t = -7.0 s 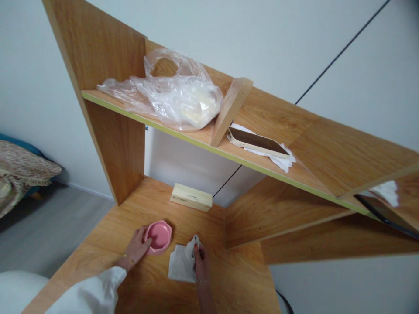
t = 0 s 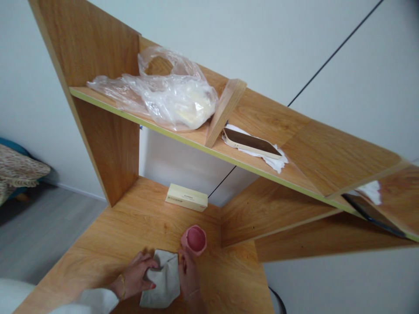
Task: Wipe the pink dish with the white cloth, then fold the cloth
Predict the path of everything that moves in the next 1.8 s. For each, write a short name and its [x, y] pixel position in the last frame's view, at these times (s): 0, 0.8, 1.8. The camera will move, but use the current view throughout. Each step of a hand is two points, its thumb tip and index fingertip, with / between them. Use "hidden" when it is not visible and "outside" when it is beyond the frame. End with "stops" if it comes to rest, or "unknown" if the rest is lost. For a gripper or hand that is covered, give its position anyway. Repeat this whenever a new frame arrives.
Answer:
white cloth: [162, 279] [169, 273] [187, 282]
left hand: [151, 290]/[156, 274] [164, 262]/[168, 253] [158, 256]/[151, 265]
right hand: [175, 259]/[172, 255] [187, 269]/[185, 254] [184, 282]/[185, 279]

